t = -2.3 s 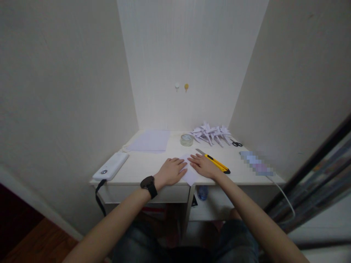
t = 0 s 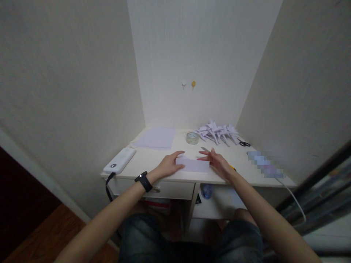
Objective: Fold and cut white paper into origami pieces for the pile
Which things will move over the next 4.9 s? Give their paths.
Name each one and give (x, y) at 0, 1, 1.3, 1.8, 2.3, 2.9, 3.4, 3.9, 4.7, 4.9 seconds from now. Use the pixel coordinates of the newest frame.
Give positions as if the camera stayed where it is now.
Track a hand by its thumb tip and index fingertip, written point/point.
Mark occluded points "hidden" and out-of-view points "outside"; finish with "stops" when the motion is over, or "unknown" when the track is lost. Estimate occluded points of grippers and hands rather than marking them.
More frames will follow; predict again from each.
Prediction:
yellow utility knife: (226, 164) (226, 164) (226, 164) (226, 164) (226, 164) (226, 164) (217, 158) (215, 163) (214, 166) (214, 166)
left hand: (183, 166)/(184, 153) (190, 165)/(194, 156) (194, 173)/(196, 164) (180, 176)/(183, 167) (176, 174)/(179, 167) (194, 165)/(193, 157) (195, 165)/(194, 154) (193, 163)/(195, 158) (201, 165)/(202, 159) (201, 165)/(202, 158)
right hand: (211, 149)/(198, 153) (194, 174)/(191, 167) (197, 176)/(194, 166) (206, 174)/(203, 167) (208, 174)/(205, 168) (211, 169)/(208, 162) (217, 159)/(218, 160) (218, 164)/(213, 161) (218, 167)/(212, 163) (215, 168)/(210, 165)

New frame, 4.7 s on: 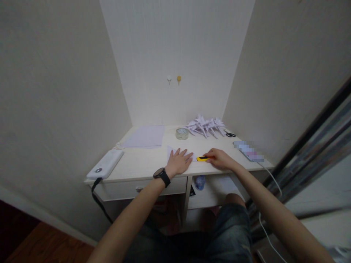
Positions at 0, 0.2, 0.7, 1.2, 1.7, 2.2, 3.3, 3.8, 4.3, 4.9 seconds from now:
white paper sheet: (184, 156) (183, 156) (183, 156) (184, 156) (184, 158) (184, 158) (184, 159) (184, 159) (185, 159) (173, 146)
yellow utility knife: (204, 159) (204, 159) (205, 159) (206, 159) (205, 159) (203, 158) (204, 160) (210, 155) (210, 154) (206, 153)
left hand: (192, 159)/(193, 153) (192, 159)/(192, 153) (193, 159)/(192, 153) (187, 158)/(188, 151) (181, 159)/(178, 151) (180, 159)/(179, 151) (180, 159)/(180, 151) (183, 164)/(182, 161) (178, 163)/(179, 166) (167, 144)/(166, 148)
right hand: (208, 160)/(202, 156) (205, 161)/(201, 158) (197, 162)/(196, 158) (192, 160)/(197, 160) (192, 161)/(197, 161) (196, 162)/(195, 159) (203, 163)/(199, 161) (209, 158)/(206, 155) (209, 157)/(205, 154) (203, 153)/(202, 150)

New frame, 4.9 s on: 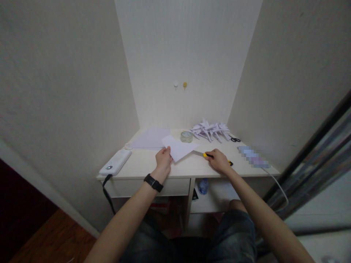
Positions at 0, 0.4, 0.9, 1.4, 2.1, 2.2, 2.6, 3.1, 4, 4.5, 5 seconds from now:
white paper sheet: (178, 148) (185, 158) (191, 160) (188, 160) (190, 161) (190, 161) (189, 160) (189, 160) (188, 158) (180, 150) (169, 143)
yellow utility knife: (210, 156) (207, 155) (205, 157) (204, 159) (202, 161) (201, 161) (200, 162) (200, 161) (214, 159) (218, 158) (220, 159)
left hand: (171, 146)/(171, 149) (184, 164)/(182, 157) (194, 171)/(195, 161) (189, 160)/(190, 155) (190, 161)/(191, 156) (190, 160)/(191, 156) (189, 160)/(190, 155) (189, 161)/(190, 155) (189, 163)/(187, 152) (180, 149)/(178, 147) (167, 142)/(167, 143)
right hand: (206, 156)/(205, 153) (203, 156)/(201, 154) (203, 157)/(200, 157) (201, 161)/(199, 158) (200, 164)/(196, 161) (200, 165)/(196, 161) (199, 164)/(196, 162) (199, 164)/(195, 162) (216, 162)/(213, 160) (217, 158)/(217, 154) (183, 168)/(182, 161)

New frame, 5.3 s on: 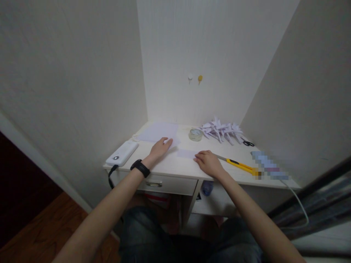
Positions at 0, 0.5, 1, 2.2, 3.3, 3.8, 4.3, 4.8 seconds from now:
yellow utility knife: (237, 165) (237, 165) (237, 165) (232, 150) (238, 157) stops
white paper strip: (187, 154) (189, 154) (194, 153) (198, 142) (198, 142) (198, 140) (194, 145) (189, 138)
left hand: (172, 140)/(169, 140) (172, 146)/(169, 144) (185, 139)/(185, 147) (191, 142)/(192, 133) (194, 141)/(193, 142) (195, 144)/(194, 144) (194, 140)/(194, 138) (190, 140)/(187, 136)
right hand: (195, 158)/(194, 157) (200, 159)/(199, 152) (204, 160)/(204, 153) (230, 150)/(229, 147) (204, 142)/(205, 141) (204, 143)/(206, 142) (203, 145)/(205, 144) (193, 141)/(193, 140)

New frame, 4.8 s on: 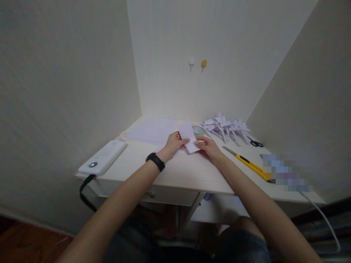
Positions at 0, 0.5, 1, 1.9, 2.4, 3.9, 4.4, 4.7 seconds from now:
white paper strip: (189, 138) (196, 152) stops
left hand: (191, 141)/(187, 136) (191, 144)/(188, 145) (193, 144)/(193, 144) (195, 146)/(196, 143) stops
right hand: (194, 142)/(194, 140) (204, 149)/(204, 148) (202, 146)/(202, 145) (203, 146)/(200, 142) (204, 148)/(201, 142) (201, 149)/(199, 147) stops

